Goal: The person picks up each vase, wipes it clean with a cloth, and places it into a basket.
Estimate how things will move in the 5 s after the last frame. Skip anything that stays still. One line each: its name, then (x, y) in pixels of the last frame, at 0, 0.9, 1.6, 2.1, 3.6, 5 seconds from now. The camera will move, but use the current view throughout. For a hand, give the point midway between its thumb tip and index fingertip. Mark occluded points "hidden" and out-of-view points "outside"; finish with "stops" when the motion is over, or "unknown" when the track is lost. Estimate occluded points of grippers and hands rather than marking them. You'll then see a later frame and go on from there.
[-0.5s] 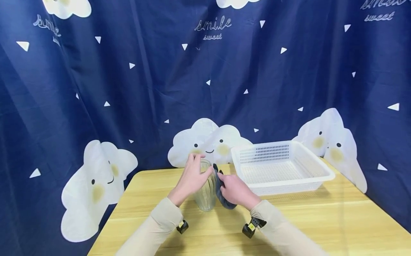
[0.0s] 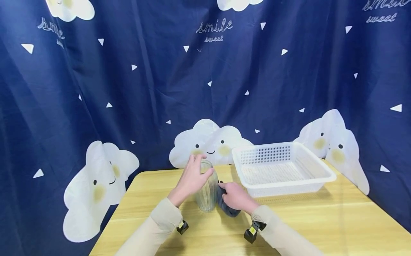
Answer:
dark gray cloth: (223, 201) (221, 183) (223, 200) (220, 179) stops
right hand: (219, 189) (218, 174) (219, 189) (217, 170) (215, 169) (218, 166)

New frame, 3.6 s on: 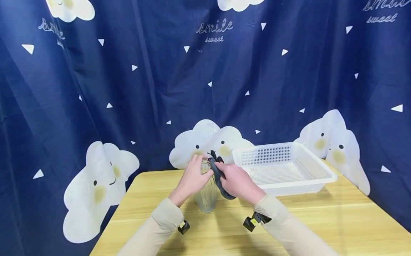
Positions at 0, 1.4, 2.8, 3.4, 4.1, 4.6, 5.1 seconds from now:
dark gray cloth: (220, 178) (221, 176) (220, 178) (222, 205) (221, 180) (222, 198) (223, 200)
right hand: (215, 170) (218, 167) (216, 168) (218, 193) (217, 170) (218, 189) (218, 189)

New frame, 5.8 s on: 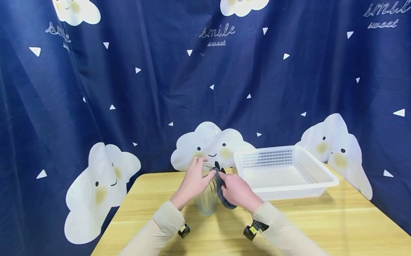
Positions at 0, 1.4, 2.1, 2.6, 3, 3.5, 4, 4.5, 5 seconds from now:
dark gray cloth: (221, 189) (222, 195) (224, 198) (221, 184) (223, 203) (225, 202) (220, 182) (223, 208) (224, 194)
right hand: (218, 180) (219, 185) (221, 188) (218, 175) (219, 194) (220, 192) (218, 172) (219, 195) (220, 183)

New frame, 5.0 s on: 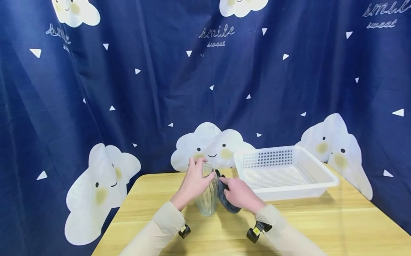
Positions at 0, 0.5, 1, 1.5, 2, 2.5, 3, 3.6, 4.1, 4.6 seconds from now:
dark gray cloth: (224, 195) (222, 186) (223, 208) (224, 186) (222, 190) (224, 208) (222, 183) (224, 210) (224, 195) (222, 185)
right hand: (220, 184) (219, 176) (220, 198) (220, 176) (219, 180) (220, 197) (219, 174) (220, 198) (221, 185) (218, 177)

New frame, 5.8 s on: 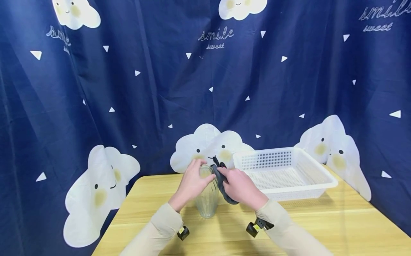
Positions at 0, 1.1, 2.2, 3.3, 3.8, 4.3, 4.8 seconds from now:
dark gray cloth: (222, 183) (224, 208) (223, 211) (221, 193) (223, 211) (222, 185) (223, 202)
right hand: (219, 176) (220, 199) (218, 201) (218, 185) (219, 201) (218, 175) (218, 191)

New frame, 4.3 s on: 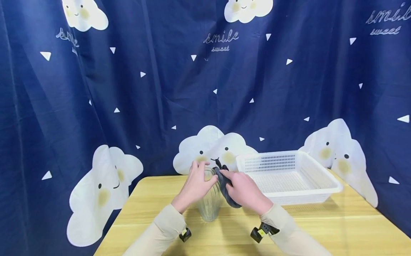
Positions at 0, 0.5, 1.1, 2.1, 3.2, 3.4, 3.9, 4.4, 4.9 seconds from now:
dark gray cloth: (225, 187) (225, 204) (226, 200) (225, 213) (224, 204) (223, 212) (225, 196) (221, 182) (222, 180)
right hand: (221, 177) (221, 194) (223, 190) (220, 202) (220, 192) (219, 200) (222, 185) (218, 175) (219, 172)

